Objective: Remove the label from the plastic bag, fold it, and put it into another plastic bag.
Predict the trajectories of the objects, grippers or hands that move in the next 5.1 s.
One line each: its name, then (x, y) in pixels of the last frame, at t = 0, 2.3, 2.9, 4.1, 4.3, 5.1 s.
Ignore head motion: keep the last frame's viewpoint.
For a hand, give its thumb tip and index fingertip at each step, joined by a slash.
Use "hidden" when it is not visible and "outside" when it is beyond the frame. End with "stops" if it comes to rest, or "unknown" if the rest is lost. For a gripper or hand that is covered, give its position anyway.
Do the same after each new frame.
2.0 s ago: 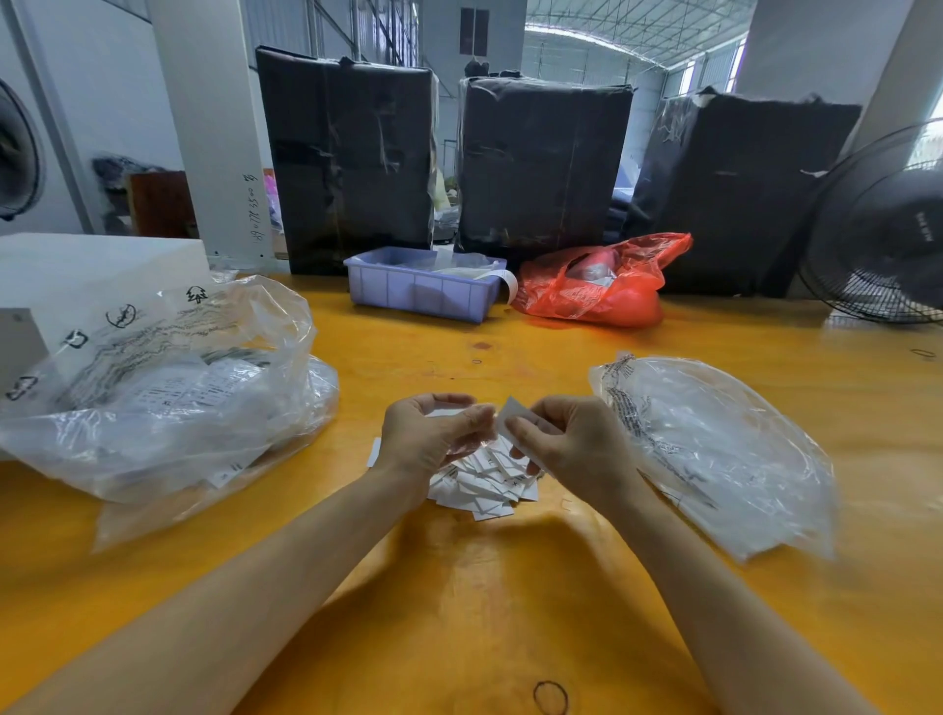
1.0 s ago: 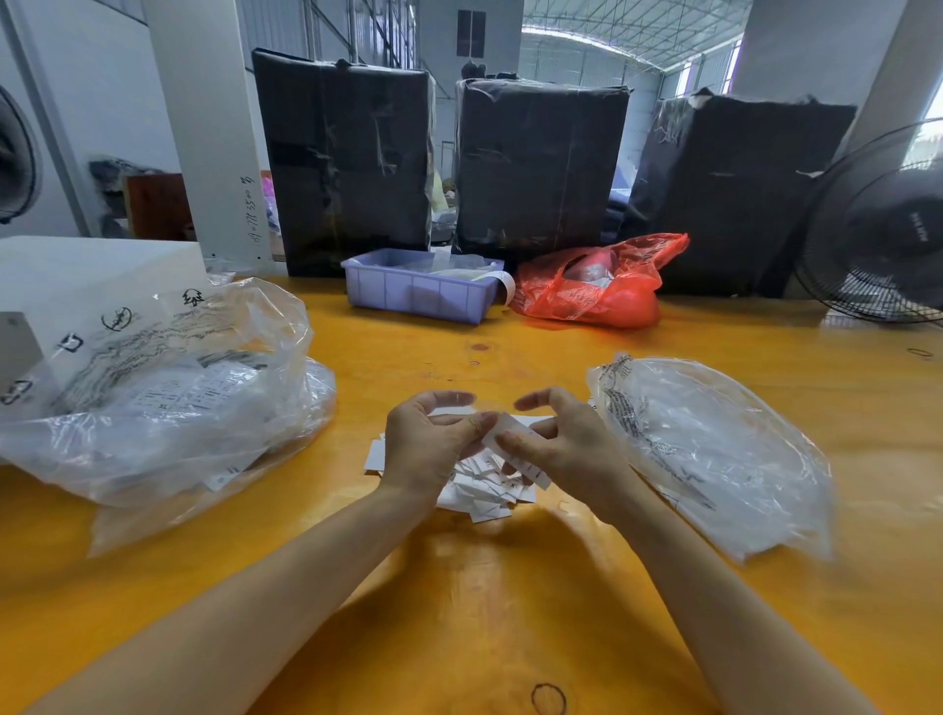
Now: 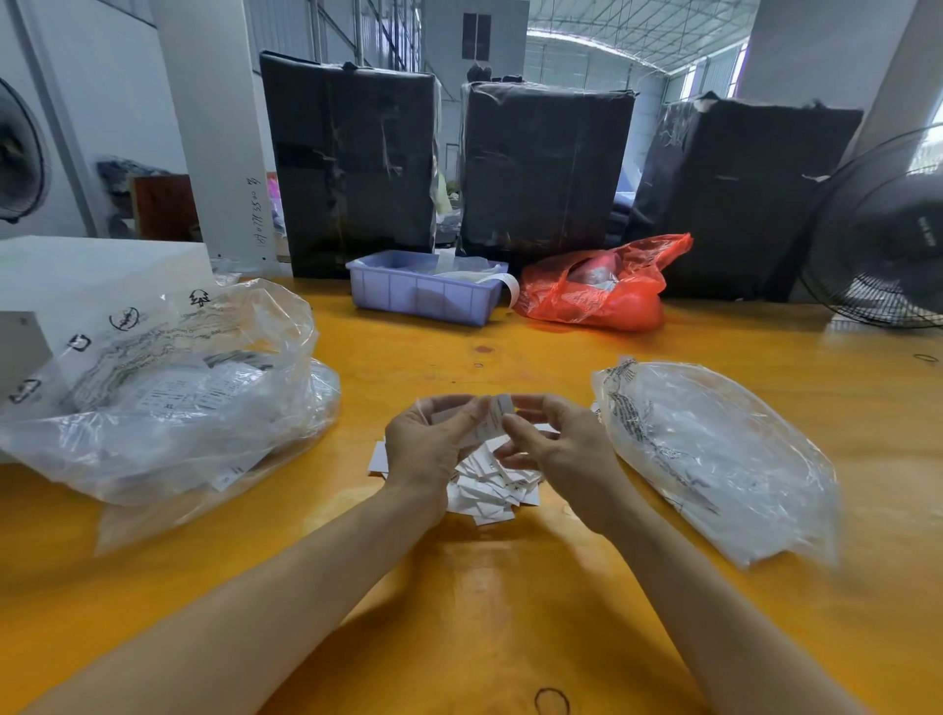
small clear plastic sleeve: hidden hidden hidden (513, 405) (506, 407) (493, 399)
left hand: (491, 401)/(473, 398) (343, 326)/(325, 314) (532, 476)/(545, 450) (519, 421)/(512, 411) (498, 412)/(489, 411) (489, 394)/(486, 397)
right hand: (501, 418)/(498, 400) (712, 448)/(703, 451) (743, 442)/(727, 453) (505, 389)/(515, 377) (513, 396)/(524, 385) (517, 395)/(520, 399)

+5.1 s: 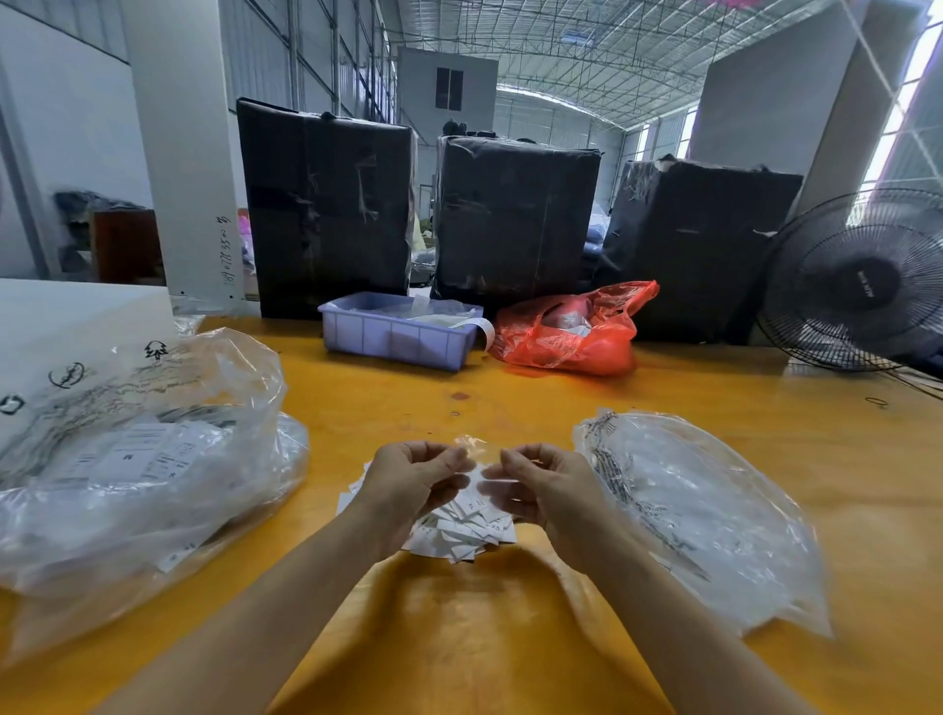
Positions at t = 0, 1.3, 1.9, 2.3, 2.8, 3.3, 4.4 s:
white printed paper label: hidden (533, 522) (519, 510) (512, 467) (531, 434) (512, 450) (491, 482)
small clear plastic sleeve: (473, 458) (464, 474) (462, 469) (469, 468) (463, 463) (465, 470) (477, 482)
left hand: (468, 453)/(466, 456) (461, 488)/(459, 460) (459, 455)/(459, 461) (465, 460)/(460, 461) (473, 471)/(468, 468) (479, 478)/(468, 461) (478, 469)/(479, 473)
right hand: (498, 454)/(500, 458) (528, 495)/(523, 490) (513, 481)/(545, 516) (517, 462)/(496, 460) (520, 431)/(526, 424) (501, 443)/(512, 443) (480, 473)/(491, 476)

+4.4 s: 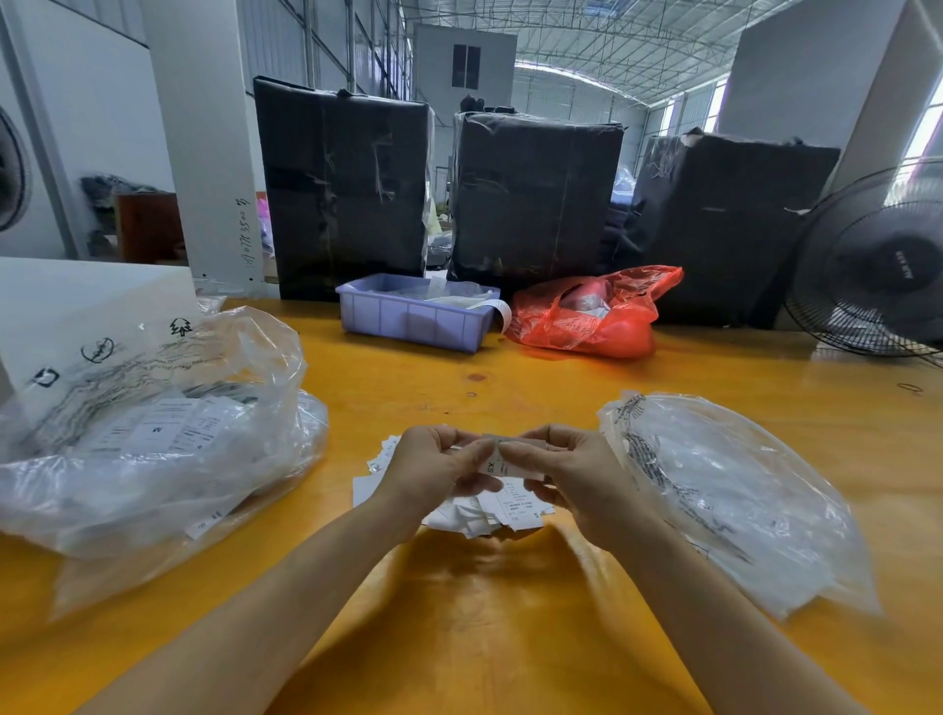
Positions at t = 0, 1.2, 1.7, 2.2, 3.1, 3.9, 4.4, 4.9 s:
small clear plastic sleeve: hidden hidden hidden hidden hidden (535, 401) (498, 432) (490, 444)
left hand: (495, 447)/(496, 451) (492, 430)/(490, 451) (492, 458)/(489, 463) (183, 370)/(160, 375) (347, 331)/(345, 319) (518, 391)/(518, 412) (473, 416)/(475, 420) (501, 439)/(484, 422)
right hand: (497, 451)/(508, 454) (502, 441)/(503, 444) (518, 428)/(525, 423) (667, 481)/(693, 494) (677, 462)/(685, 466) (548, 403)/(555, 389) (504, 455)/(507, 433) (491, 460)/(496, 454)

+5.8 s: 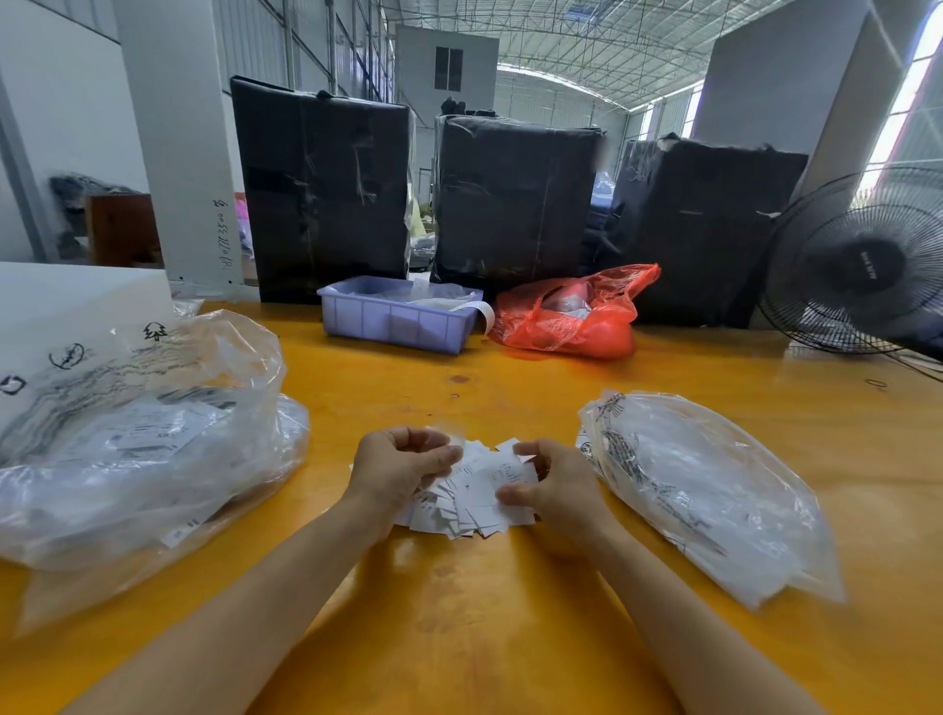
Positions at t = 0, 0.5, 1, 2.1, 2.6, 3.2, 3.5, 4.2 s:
white printed paper label: (517, 475) (514, 472) (511, 460) (512, 416) (498, 439) (504, 438) (500, 447) (489, 475)
small clear plastic sleeve: (457, 456) (462, 451) (469, 454) (467, 457) (461, 455) (461, 458) (461, 460) (464, 478)
left hand: (461, 455)/(446, 447) (460, 432)/(455, 442) (465, 443)/(464, 452) (480, 436)/(489, 457) (467, 430)/(481, 443) (474, 469)/(470, 451) (457, 444)/(471, 441) (474, 477)/(466, 444)
right hand: (494, 496)/(510, 451) (518, 462)/(517, 465) (521, 452)/(524, 457) (511, 421)/(514, 414) (496, 444)/(496, 439) (501, 446)/(501, 435) (499, 457)/(496, 444) (485, 479)/(490, 477)

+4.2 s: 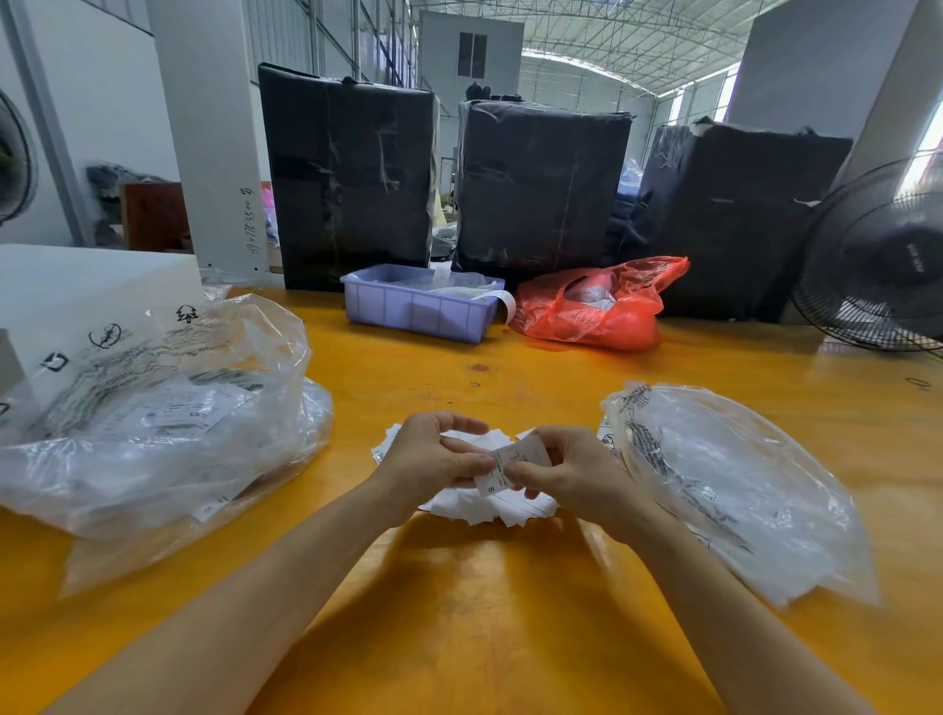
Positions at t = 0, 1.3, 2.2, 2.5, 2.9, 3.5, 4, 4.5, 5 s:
white printed paper label: (510, 463) (527, 422) (506, 458) (503, 462) (492, 459) (496, 451) (493, 451) (493, 450) (480, 417)
small clear plastic sleeve: (485, 464) (486, 457) (482, 460) (484, 464) (486, 460) (493, 452) (493, 451) (493, 450) (480, 417)
left hand: (494, 464)/(486, 431) (497, 459)/(477, 432) (485, 432)/(482, 443) (492, 432)/(491, 445) (483, 417)/(487, 436) (486, 424)/(489, 445) (494, 403)/(506, 423) (499, 401)/(508, 419) (466, 413)/(459, 418)
right hand: (506, 466)/(510, 465) (536, 419)/(536, 418) (510, 464)/(517, 457) (508, 461)/(511, 459) (503, 449)/(483, 451) (515, 435)/(506, 442) (512, 415)/(509, 392) (514, 426)/(508, 403) (577, 391)/(576, 386)

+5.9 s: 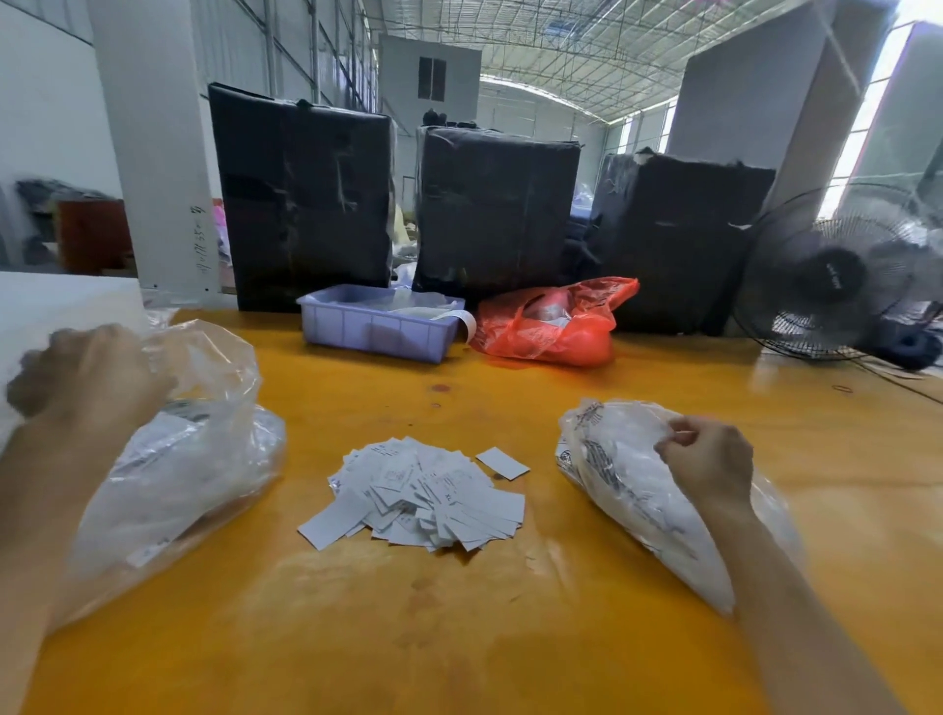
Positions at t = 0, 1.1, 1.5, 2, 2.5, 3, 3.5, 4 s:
white printed paper label: (502, 463) (502, 463) (502, 463) (495, 461) (483, 439) (503, 449) (517, 439) (493, 440)
small clear plastic sleeve: hidden (456, 472) (425, 457) (425, 458) (433, 459) (449, 476) (448, 477) (464, 489)
left hand: (173, 376)/(126, 380) (468, 480)/(443, 488) (439, 464)/(423, 453) (441, 467)/(429, 457) (443, 471)/(431, 460) (461, 493)/(451, 481) (464, 496)/(455, 483) (476, 513)/(472, 494)
right hand: (669, 444)/(668, 428) (450, 459)/(452, 466) (550, 455)/(535, 431) (496, 472)/(519, 464) (491, 460)/(487, 454) (490, 451)/(495, 408) (514, 448)/(509, 436) (492, 442)/(495, 441)

